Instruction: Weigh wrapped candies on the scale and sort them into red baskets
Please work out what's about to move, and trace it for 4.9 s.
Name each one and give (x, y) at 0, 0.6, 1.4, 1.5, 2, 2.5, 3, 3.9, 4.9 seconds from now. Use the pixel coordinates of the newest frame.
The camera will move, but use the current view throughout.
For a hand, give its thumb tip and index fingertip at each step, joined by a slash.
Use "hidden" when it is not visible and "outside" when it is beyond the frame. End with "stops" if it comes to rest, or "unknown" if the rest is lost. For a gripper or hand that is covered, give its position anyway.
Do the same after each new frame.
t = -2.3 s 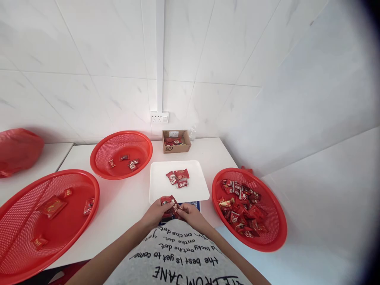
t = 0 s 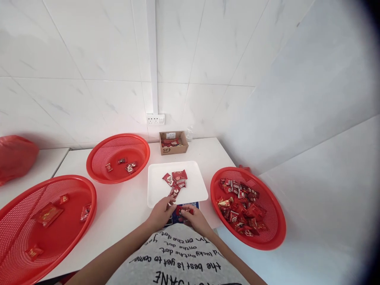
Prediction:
small red wrapped candy: (188, 210) (185, 206) (206, 210) (213, 213) (223, 213) hidden hidden hidden hidden
left hand: (176, 206)/(177, 205) (174, 210)/(179, 201) (174, 190)/(173, 175) (175, 190)/(174, 175) (183, 187)/(178, 171) (185, 185)/(184, 176) (184, 186)/(183, 178) (170, 195)/(175, 183) (183, 189)/(183, 176)
right hand: (181, 209)/(180, 209) (181, 196)/(178, 186) (204, 198)/(202, 194) (212, 201)/(209, 198) (226, 205)/(224, 204) stops

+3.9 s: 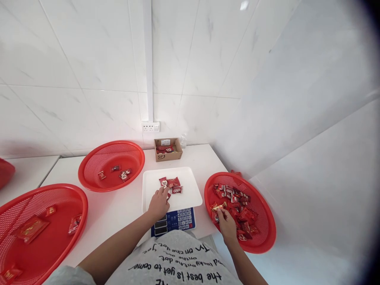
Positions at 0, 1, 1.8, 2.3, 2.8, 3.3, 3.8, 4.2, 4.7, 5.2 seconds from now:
red candy with white logo: (163, 183) (163, 183) (163, 183) (163, 183) (163, 183) (163, 183) (163, 183) (164, 179) (163, 179) (160, 195)
left hand: (165, 202)/(170, 189) (177, 195)/(177, 182) (109, 199)/(98, 191) (101, 198)/(90, 189) (139, 197)/(138, 190) (171, 193)/(168, 190) (166, 197)/(172, 196) (168, 191)/(171, 189) (165, 184)/(164, 181) (158, 187)/(155, 194)

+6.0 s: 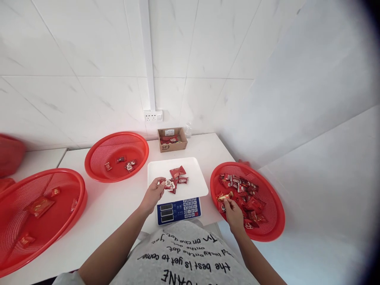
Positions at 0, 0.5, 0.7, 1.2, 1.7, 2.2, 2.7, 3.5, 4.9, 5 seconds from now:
red candy with white logo: (169, 184) (184, 195) (185, 204) (185, 206) (185, 201) (162, 178) (168, 178) (166, 183) stops
large red patterned candy packet: (178, 172) (178, 172) (178, 172) (178, 172) (178, 172) (178, 172) (178, 172) (173, 166) (191, 206) (192, 205)
small red wrapped candy: hidden (208, 217) (197, 221) (194, 220) (194, 220) (217, 210) (220, 211) (218, 213) (205, 223) (206, 221)
left hand: (165, 181)/(166, 181) (178, 192)/(181, 188) (187, 202)/(189, 199) (183, 199)/(178, 213) (182, 198)/(178, 210) (163, 182)/(164, 187) (176, 183)/(175, 185) (175, 169)/(176, 169) (193, 205)/(195, 193) (189, 195)/(191, 187)
right hand: (225, 199)/(222, 200) (204, 199)/(201, 202) (189, 202)/(186, 217) (187, 199)/(190, 217) (189, 199)/(189, 212) (217, 191)/(214, 200) (220, 193)/(219, 203) (219, 195)/(219, 204) (194, 196)/(197, 207) (196, 194)/(200, 205)

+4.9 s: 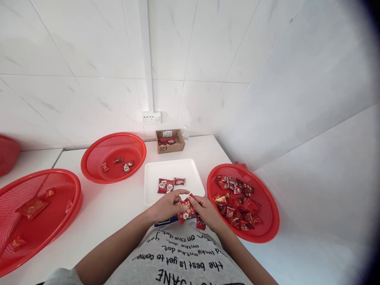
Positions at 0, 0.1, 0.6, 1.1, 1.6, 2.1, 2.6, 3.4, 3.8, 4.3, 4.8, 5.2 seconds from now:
red candy with white logo: (162, 185) (162, 185) (162, 185) (162, 185) (162, 185) (162, 185) (162, 185) (162, 185) (162, 183) (166, 200) (180, 203) (183, 207)
large red patterned candy packet: (187, 207) (188, 207) (191, 199) (188, 196) (188, 198) (186, 202) (187, 199) (177, 187) stops
small red wrapped candy: (201, 224) (201, 222) (202, 219) (201, 223) (199, 224) (198, 228) (199, 222) (199, 211) (198, 212) (188, 206) hidden hidden
left hand: (189, 206)/(192, 194) (185, 197)/(187, 188) (183, 190)/(184, 185) (186, 195)/(181, 207) (187, 199)/(183, 210) (188, 202)/(185, 213) (176, 187)/(173, 195) (164, 186)/(163, 183) (162, 185)/(161, 174) (168, 200)/(166, 191) (180, 206)/(179, 201) (177, 198)/(178, 196)
right hand: (190, 197)/(193, 208) (192, 195)/(196, 207) (198, 192)/(198, 204) (196, 192)/(194, 206) (193, 194)/(193, 207) (190, 197)/(190, 212) (192, 196)/(194, 208) (193, 192)/(191, 195) (196, 198)/(192, 201) (190, 204)/(189, 193) (183, 199)/(175, 201) (184, 201)/(179, 202)

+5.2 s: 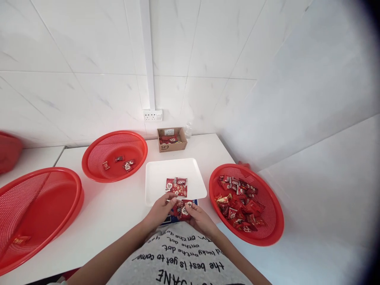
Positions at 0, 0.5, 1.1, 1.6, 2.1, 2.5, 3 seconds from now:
red candy with white logo: (185, 210) (187, 208) (209, 199) (219, 198) (227, 201) stops
slim red wrapped candy: hidden (177, 203) (174, 175) (167, 175) stops
left hand: (178, 199)/(179, 197) (182, 203)/(179, 198) (176, 177)/(176, 172) (179, 187)/(178, 173) (179, 186)/(178, 174) (134, 174)/(124, 166) (103, 172)/(80, 173)
right hand: (186, 203)/(180, 204) (189, 204)/(182, 206) (211, 197)/(204, 195) (221, 198)/(214, 197) (225, 198)/(221, 199) stops

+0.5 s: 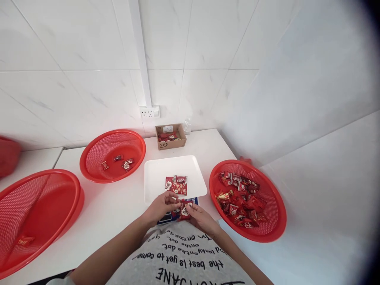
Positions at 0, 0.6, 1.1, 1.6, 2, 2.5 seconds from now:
red candy with white logo: (185, 210) (207, 199) (218, 198) (227, 199) stops
slim red wrapped candy: (176, 203) (173, 173) (166, 173) stops
left hand: (180, 203)/(178, 198) (175, 176)/(175, 170) (178, 185)/(177, 171) (178, 185)/(177, 172) (131, 174)/(121, 166) (101, 173)/(78, 175)
right hand: (187, 204)/(180, 206) (211, 196)/(203, 194) (221, 196)/(214, 195) (225, 195)/(221, 196) stops

